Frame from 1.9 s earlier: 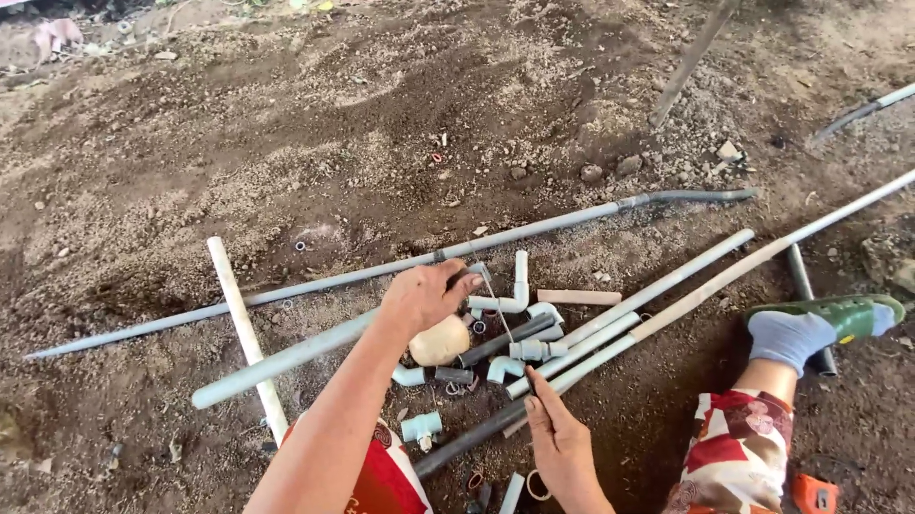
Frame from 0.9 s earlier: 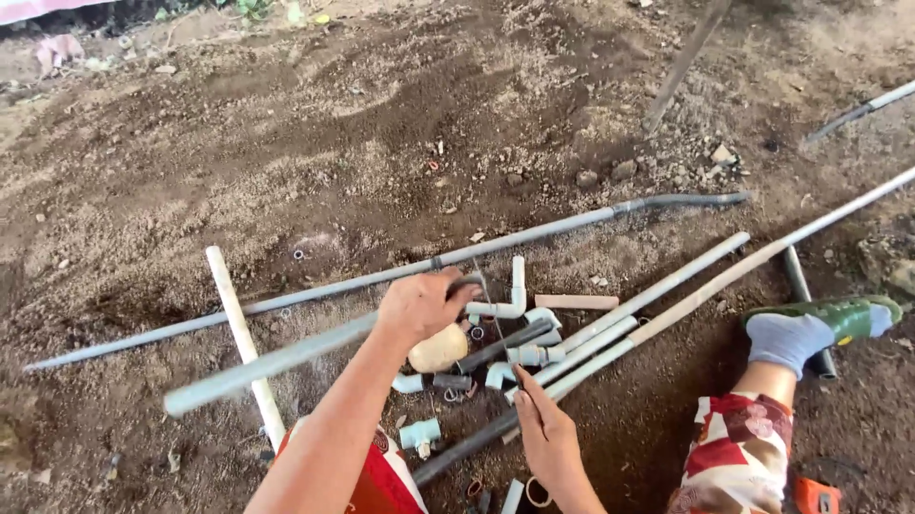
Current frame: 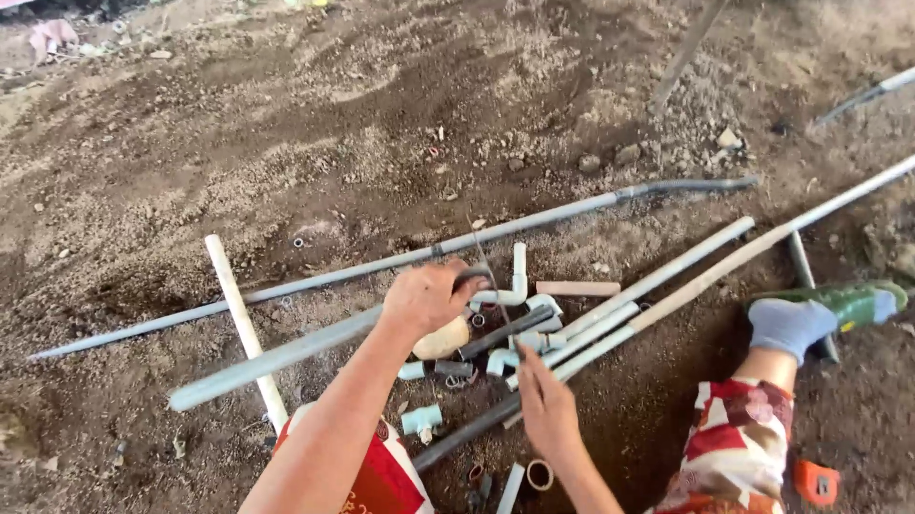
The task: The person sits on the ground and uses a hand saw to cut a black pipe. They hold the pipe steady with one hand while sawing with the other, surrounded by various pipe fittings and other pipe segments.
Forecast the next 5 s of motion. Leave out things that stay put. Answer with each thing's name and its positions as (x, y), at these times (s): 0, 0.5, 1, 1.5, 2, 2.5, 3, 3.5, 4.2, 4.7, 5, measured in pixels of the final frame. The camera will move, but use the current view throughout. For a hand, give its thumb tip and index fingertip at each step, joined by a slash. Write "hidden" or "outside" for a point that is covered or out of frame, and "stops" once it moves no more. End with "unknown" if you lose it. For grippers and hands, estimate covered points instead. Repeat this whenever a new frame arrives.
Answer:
grey pipe with dark end: (337, 333) (331, 341) (363, 321) (334, 326) (340, 342) (347, 339) (336, 342) (329, 345) (343, 338) (328, 341) (336, 337)
thin hacksaw blade: (496, 290) (499, 286) (492, 291) (498, 307) (505, 307) (504, 276) (497, 280) (502, 311) (502, 288) (500, 318) (499, 287)
left hand: (485, 281)/(459, 281) (486, 298)/(464, 295) (474, 279)/(449, 274) (479, 278)/(459, 278) (492, 290)/(471, 291) (505, 294)/(473, 300) (492, 293)/(477, 291) (485, 281)/(454, 293) (498, 297)/(479, 297) (479, 284)/(450, 291) (489, 293)/(465, 293)
right hand: (519, 371)/(518, 342) (517, 351)/(514, 324) (514, 360)/(511, 334) (521, 385)/(507, 382) (527, 383)/(526, 351) (529, 354)/(523, 327) (519, 361)/(520, 331) (522, 386)/(519, 358) (523, 363)/(522, 333) (518, 393)/(516, 361) (521, 366)/(517, 337)

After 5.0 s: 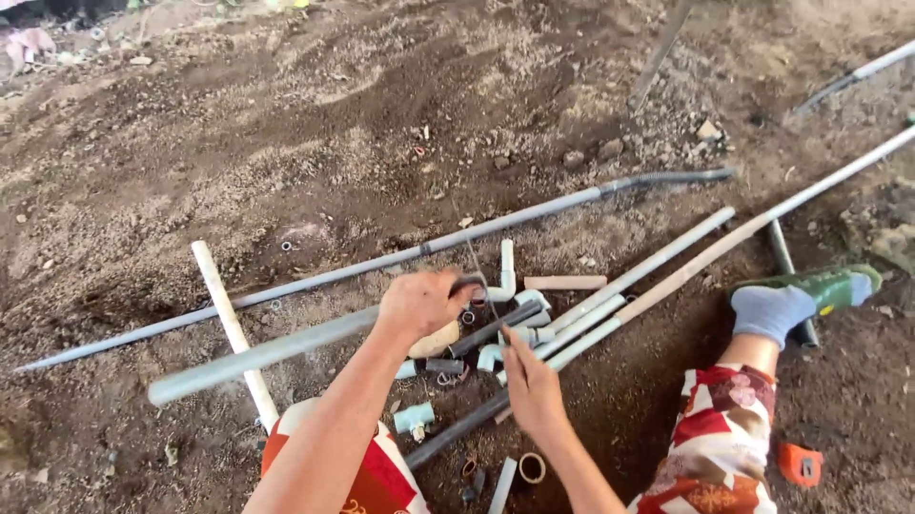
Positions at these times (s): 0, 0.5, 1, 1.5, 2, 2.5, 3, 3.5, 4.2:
grey pipe with dark end: (323, 333) (316, 335) (322, 332) (333, 332) (336, 338) (344, 336) (343, 338) (333, 343) (342, 340)
thin hacksaw blade: (483, 280) (486, 307) (492, 298) (493, 273) (532, 338) (511, 338) (495, 295) (497, 315) (497, 288)
left hand: (473, 286)/(450, 286) (465, 275)/(444, 282) (476, 286)/(447, 296) (487, 292)/(470, 286) (466, 270)/(447, 266) (480, 284)/(455, 277) (492, 304)/(462, 306) (480, 289)/(455, 293) (492, 301)/(472, 300)
right hand: (506, 356)/(502, 328) (507, 383)/(504, 347) (509, 370)/(509, 339) (517, 339)/(512, 314) (556, 413)/(546, 382) (536, 417)/(535, 384) (519, 376)/(518, 344) (515, 388)/(514, 357) (519, 365)/(520, 335)

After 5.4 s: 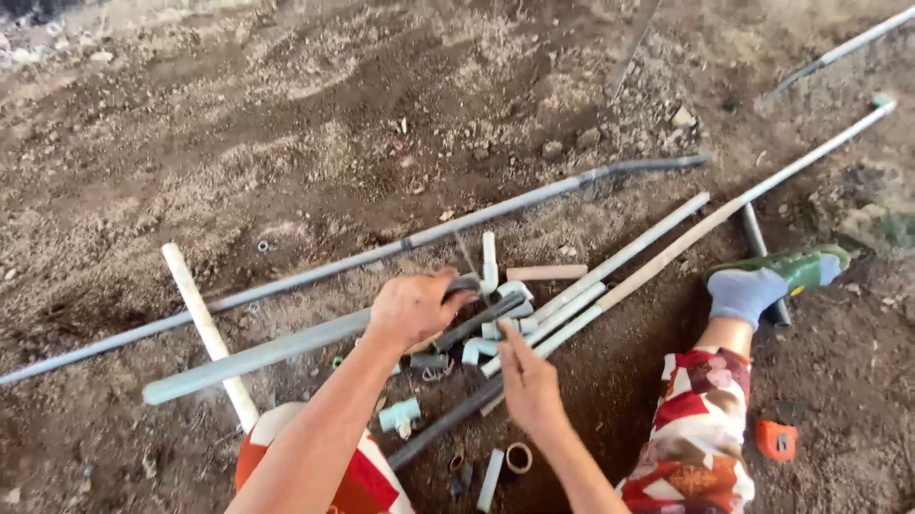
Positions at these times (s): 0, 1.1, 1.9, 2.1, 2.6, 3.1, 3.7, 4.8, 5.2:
grey pipe with dark end: (320, 336) (318, 336) (322, 338) (325, 338) (322, 339) (315, 347) (291, 352) (326, 331) (322, 336)
thin hacksaw blade: (478, 277) (481, 286) (497, 331) (497, 334) (480, 281) (480, 284) (479, 329) (490, 286) (480, 291)
left hand: (471, 294)/(445, 294) (477, 305)/(450, 308) (466, 281)/(438, 287) (468, 286)/(455, 284) (473, 306)/(445, 311) (477, 313)/(448, 310) (444, 285)/(414, 292) (447, 226)/(435, 238) (437, 243)/(431, 241)
right hand: (500, 348)/(504, 319) (504, 363)/(502, 342) (520, 405)/(519, 372) (517, 407)/(515, 373) (503, 347)/(505, 323) (497, 354)/(498, 329) (503, 399)/(503, 361) (521, 357)/(518, 327) (512, 366)/(508, 334)

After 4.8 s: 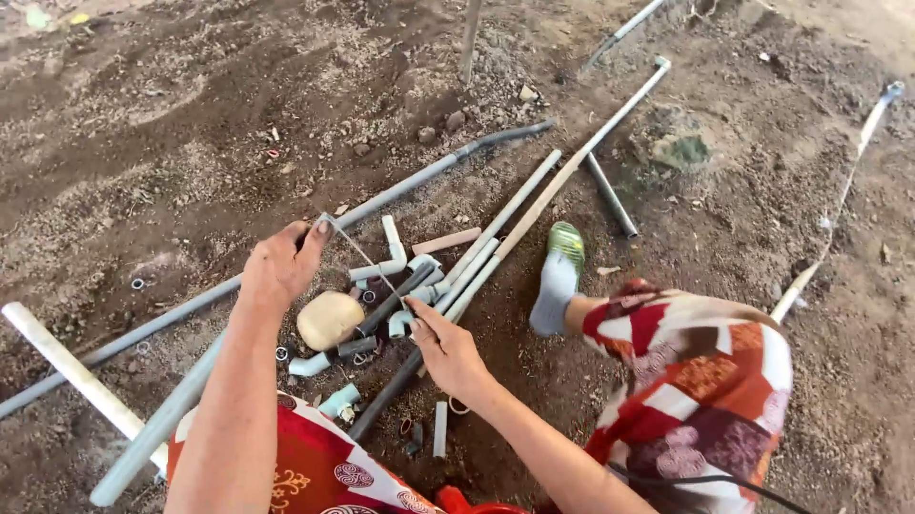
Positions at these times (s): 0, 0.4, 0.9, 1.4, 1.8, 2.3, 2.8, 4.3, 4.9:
grey pipe with dark end: (217, 357) (213, 362) (181, 364) (158, 353) (164, 356) (176, 367) stops
thin hacksaw blade: (375, 270) (367, 278) (351, 290) (328, 259) (330, 260) (336, 268) (352, 295) (341, 268) (335, 256)
left hand: (323, 226)/(316, 242) (316, 243)/(312, 245) (301, 246)/(288, 255) (312, 259)/(305, 261) (328, 272)/(304, 291) (332, 276)/(316, 277) (317, 266)/(309, 275) (333, 270)/(322, 283) (335, 267)/(317, 282)
right hand: (416, 325)/(410, 302) (410, 335)/(403, 311) (394, 351)/(383, 327) (373, 324)/(368, 296) (370, 320)/(365, 295) (373, 327)/(371, 301) (384, 344)/(378, 321) (380, 326)/(373, 304) (379, 321)/(371, 300)

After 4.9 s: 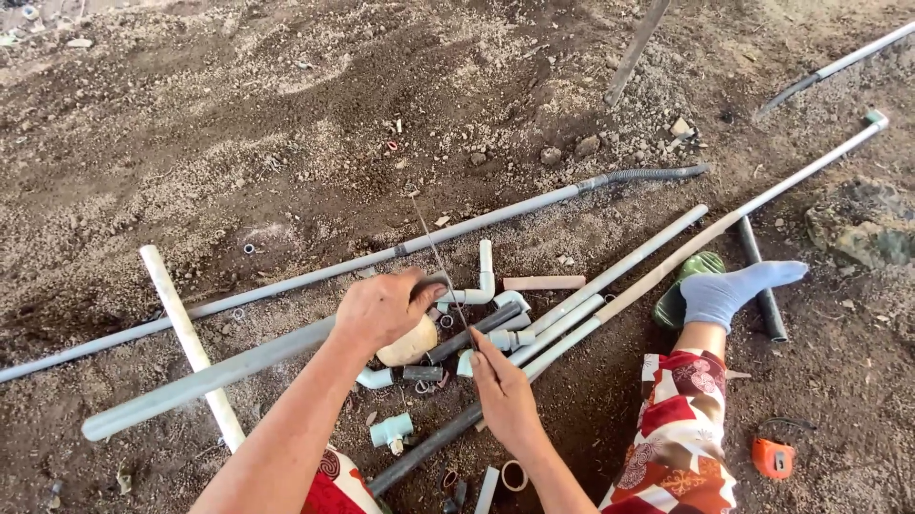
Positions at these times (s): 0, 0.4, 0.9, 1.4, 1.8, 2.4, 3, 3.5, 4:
thin hacksaw blade: (443, 273) (437, 277) (448, 292) (455, 303) (457, 325) (451, 274) (452, 320) (456, 301) (446, 278)
right hand: (473, 358)/(468, 329) (462, 351)/(462, 320) (477, 377)/(471, 345) (488, 394)/(481, 364) (479, 406)/(471, 376) (479, 356)/(472, 325) (478, 404)/(472, 370) (476, 376)/(473, 344) (473, 358)/(469, 328)

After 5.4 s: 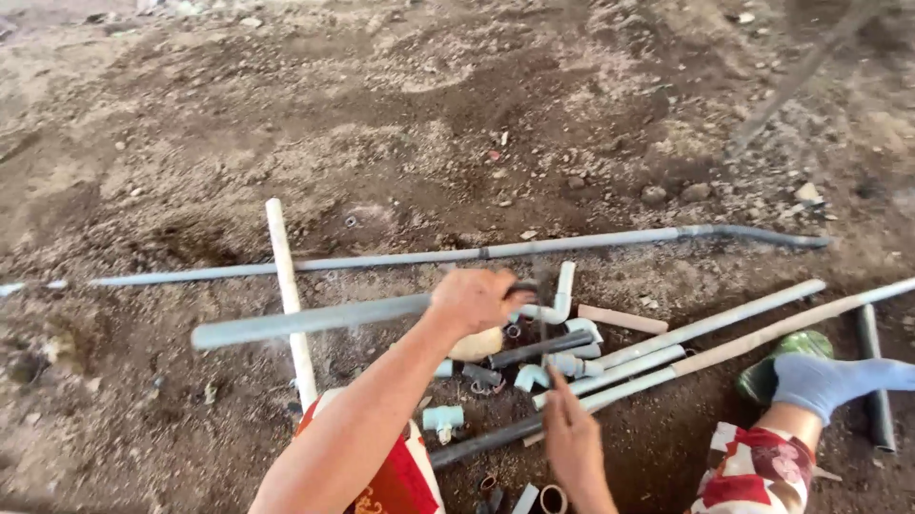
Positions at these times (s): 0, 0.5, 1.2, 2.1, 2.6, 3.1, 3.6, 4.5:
grey pipe with dark end: (369, 311) (392, 309) (382, 309) (386, 316) (378, 318) (370, 313) (384, 321) (377, 317)
thin hacksaw blade: (542, 316) (556, 301) (549, 308) (552, 304) (547, 320) (542, 319) (551, 309) (544, 321)
left hand: (531, 293)/(496, 298) (542, 300)/(515, 300) (536, 296)/(505, 297) (541, 316)/(511, 310) (534, 307)/(501, 311) (531, 301)/(499, 300) (540, 318)/(513, 314) (535, 306)/(502, 307)
right hand: (547, 396)/(551, 366) (565, 382)/(563, 357) (560, 389)/(559, 364) (563, 383)/(559, 360) (555, 400)/(552, 374) (550, 398)/(550, 374) (561, 388)/(556, 369) (553, 407)/(552, 380)

